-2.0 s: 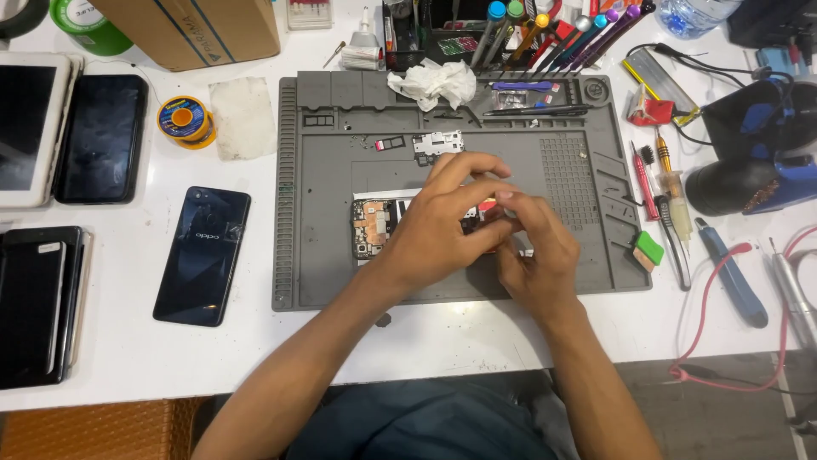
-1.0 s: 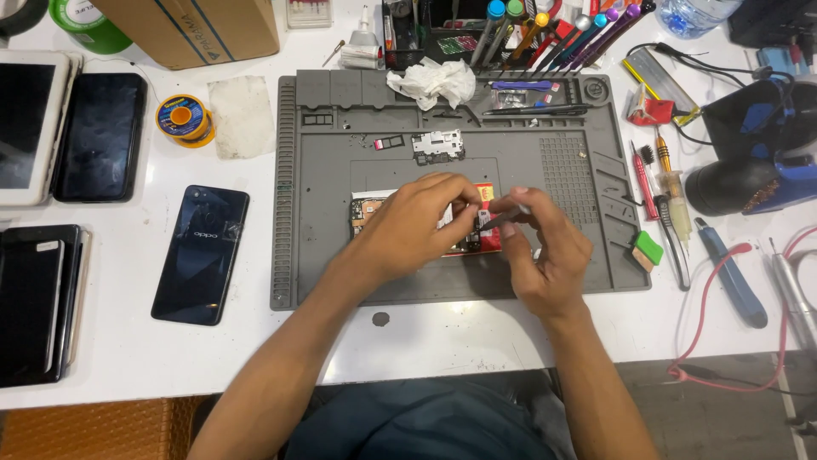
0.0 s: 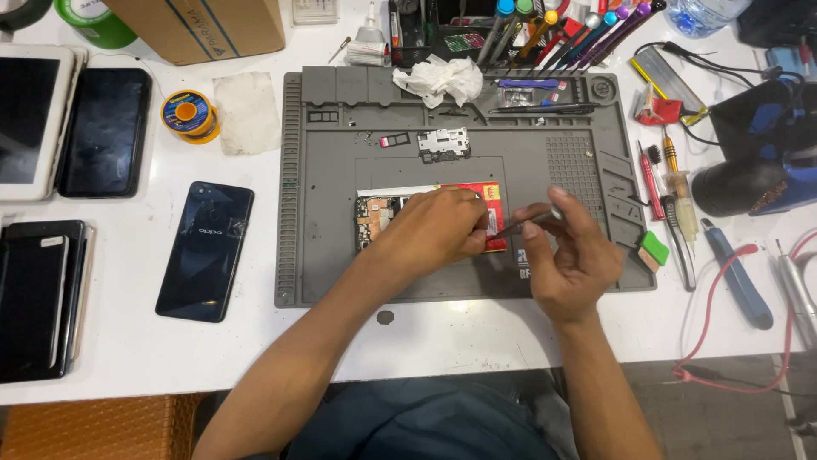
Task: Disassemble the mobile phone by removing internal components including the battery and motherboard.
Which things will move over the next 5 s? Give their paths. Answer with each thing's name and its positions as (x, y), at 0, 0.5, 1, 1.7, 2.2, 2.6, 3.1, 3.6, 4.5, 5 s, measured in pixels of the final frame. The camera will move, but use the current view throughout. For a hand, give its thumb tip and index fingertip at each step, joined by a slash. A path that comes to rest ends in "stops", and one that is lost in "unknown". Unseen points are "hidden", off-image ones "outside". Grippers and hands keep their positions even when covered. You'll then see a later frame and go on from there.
slim gray precision screwdriver: (523, 224) (513, 225) (508, 227) (507, 234) (511, 231) (498, 233) (497, 231) (499, 231) (507, 229) (550, 224)
left hand: (481, 235)/(471, 233) (430, 188)/(424, 186) (345, 153)/(356, 143) (353, 150)/(363, 143) (451, 191)/(464, 174) (486, 249)/(492, 239) (503, 252)/(494, 237) (510, 252)/(496, 234) (476, 251)/(472, 244) (477, 252)/(474, 241)
right hand: (531, 222)/(553, 187) (520, 225)/(531, 193) (516, 226)/(527, 196) (502, 233)/(519, 214) (508, 232)/(519, 212) (492, 242)/(508, 222) (499, 240)/(506, 218) (494, 236)/(507, 214) (504, 232)/(519, 202) (556, 225)/(594, 188)

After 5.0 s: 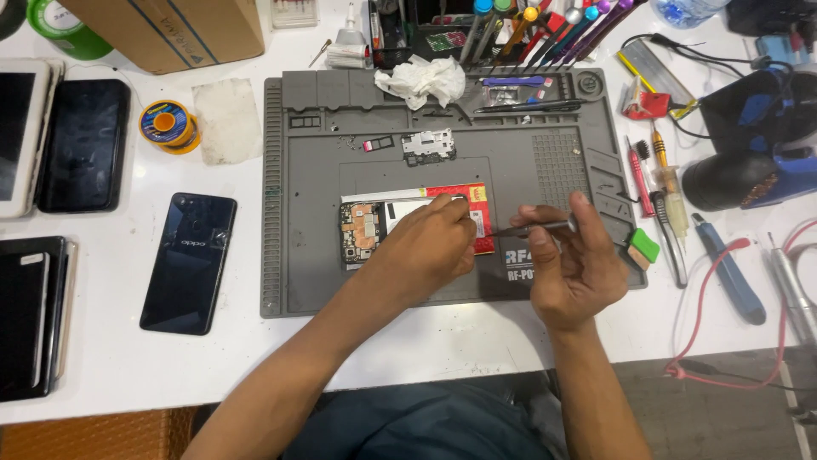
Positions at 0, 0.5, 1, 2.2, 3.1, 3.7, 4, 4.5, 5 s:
slim gray precision screwdriver: (531, 229) (526, 231) (529, 229) (538, 232) (537, 234) (536, 234) (536, 234) (504, 239) (499, 240)
left hand: (464, 255)/(461, 244) (463, 252)/(461, 240) (428, 188)/(423, 176) (320, 150)/(326, 135) (322, 148)/(330, 140) (320, 151)/(326, 140) (322, 144)/(324, 139) (475, 263)/(480, 244) (470, 263)/(466, 251)
right hand: (538, 229)/(573, 192) (535, 231)/(567, 191) (537, 229)/(568, 191) (542, 224)/(574, 189) (543, 224)/(573, 191) (542, 224)/(571, 192) (543, 224)/(573, 191) (498, 243)/(535, 216) (485, 243)/(517, 207)

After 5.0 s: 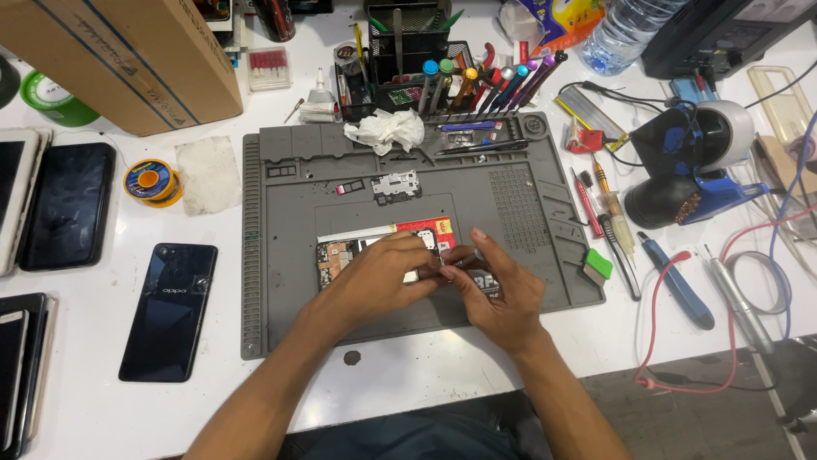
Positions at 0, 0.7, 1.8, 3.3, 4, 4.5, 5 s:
slim gray precision screwdriver: (461, 262) (469, 258) (441, 272) (445, 264) (443, 267) (443, 274) (438, 268)
right hand: (450, 266)/(472, 231) (474, 262)/(498, 220) (439, 273)/(435, 258) (451, 266)/(440, 253) (448, 270)/(440, 261) (445, 273)/(438, 264) (445, 268)/(439, 257)

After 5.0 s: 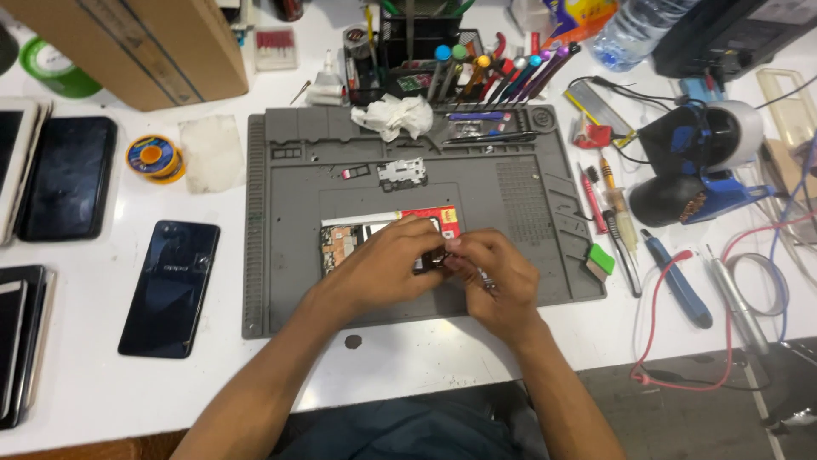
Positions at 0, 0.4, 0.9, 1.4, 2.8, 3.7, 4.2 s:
slim gray precision screwdriver: (447, 256) (453, 255) (455, 250) (491, 247) (439, 263) (452, 245) (435, 246)
left hand: (442, 275)/(445, 257) (434, 279)/(431, 262) (439, 276)/(430, 267) (441, 266)/(431, 262) (321, 168)/(323, 160) (425, 279)/(423, 220) (432, 271)/(449, 232)
right hand: (454, 255)/(449, 244) (452, 258)/(462, 230) (468, 259)/(474, 224) (487, 249)/(524, 208) (439, 271)/(432, 252) (452, 254)/(451, 224) (439, 254)/(433, 238)

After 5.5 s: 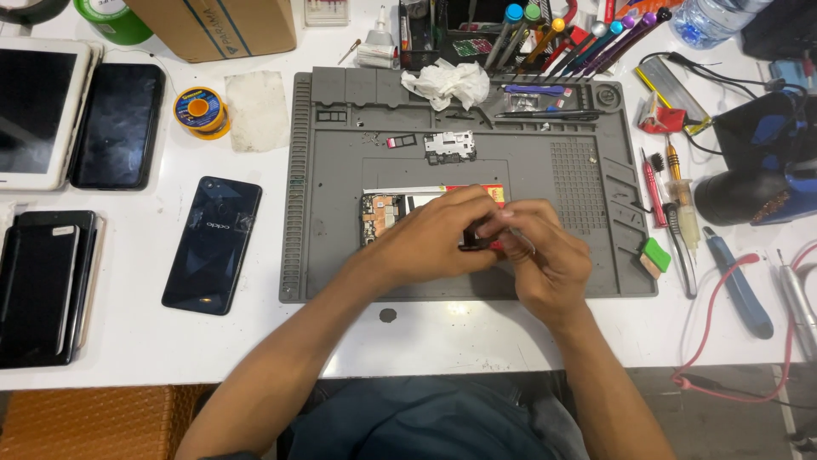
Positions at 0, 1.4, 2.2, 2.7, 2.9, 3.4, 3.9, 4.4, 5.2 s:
slim gray precision screwdriver: (495, 227) (481, 234) (504, 214) (463, 225) (413, 238) (440, 227) (466, 217) (485, 212) (498, 209)
left hand: (497, 258)/(485, 239) (458, 258)/(463, 242) (401, 163)/(402, 163) (316, 164)/(323, 152) (278, 183)/(285, 171) (197, 226)/(201, 214) (351, 155)/(351, 136) (496, 230)/(506, 209) (475, 193)/(481, 179)
right hand: (498, 235)/(492, 219) (478, 245)/(488, 224) (498, 220)/(524, 177) (451, 234)/(467, 200) (412, 248)/(404, 233) (342, 268)/(327, 260) (468, 227)/(465, 194) (491, 223)/(487, 195) (494, 222)/(505, 181)

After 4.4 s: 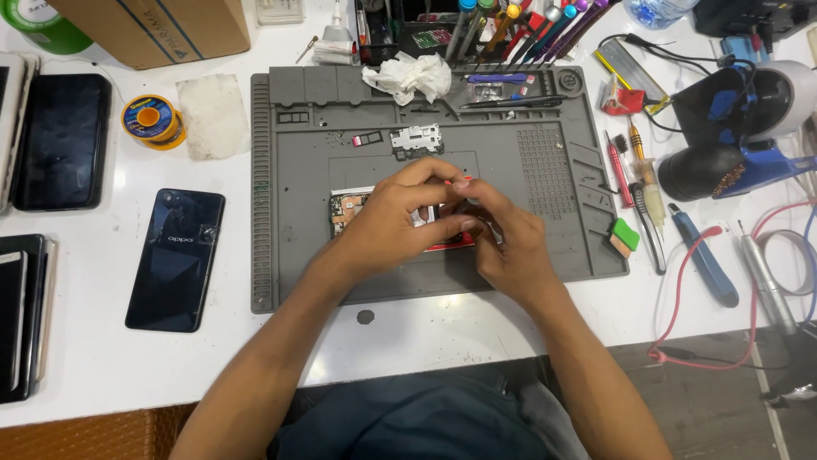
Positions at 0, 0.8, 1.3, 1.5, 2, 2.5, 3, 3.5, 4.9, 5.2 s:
slim gray precision screwdriver: (456, 204) (462, 201) (469, 197) (482, 197) (516, 192) (508, 192) (494, 190) (501, 185) stops
small thin pry tool: hidden hidden hidden hidden hidden hidden hidden (498, 82) (465, 208) (464, 208)
left hand: (466, 222)/(475, 200) (442, 186)/(448, 171) (438, 250)/(438, 189) (439, 227)/(438, 221) (452, 218)/(449, 212) (341, 136)/(344, 131) (335, 131)/(333, 128) (429, 252)/(421, 180) (445, 250)/(441, 193) (446, 248)/(441, 194)
right hand: (463, 215)/(455, 187) (465, 213)/(472, 172) (468, 210)/(493, 160) (475, 208)/(512, 158) (509, 197)/(580, 148) (507, 196)/(512, 177) (505, 186)/(509, 163) (499, 79)/(494, 80) (476, 215)/(472, 203) (472, 217)/(471, 207)

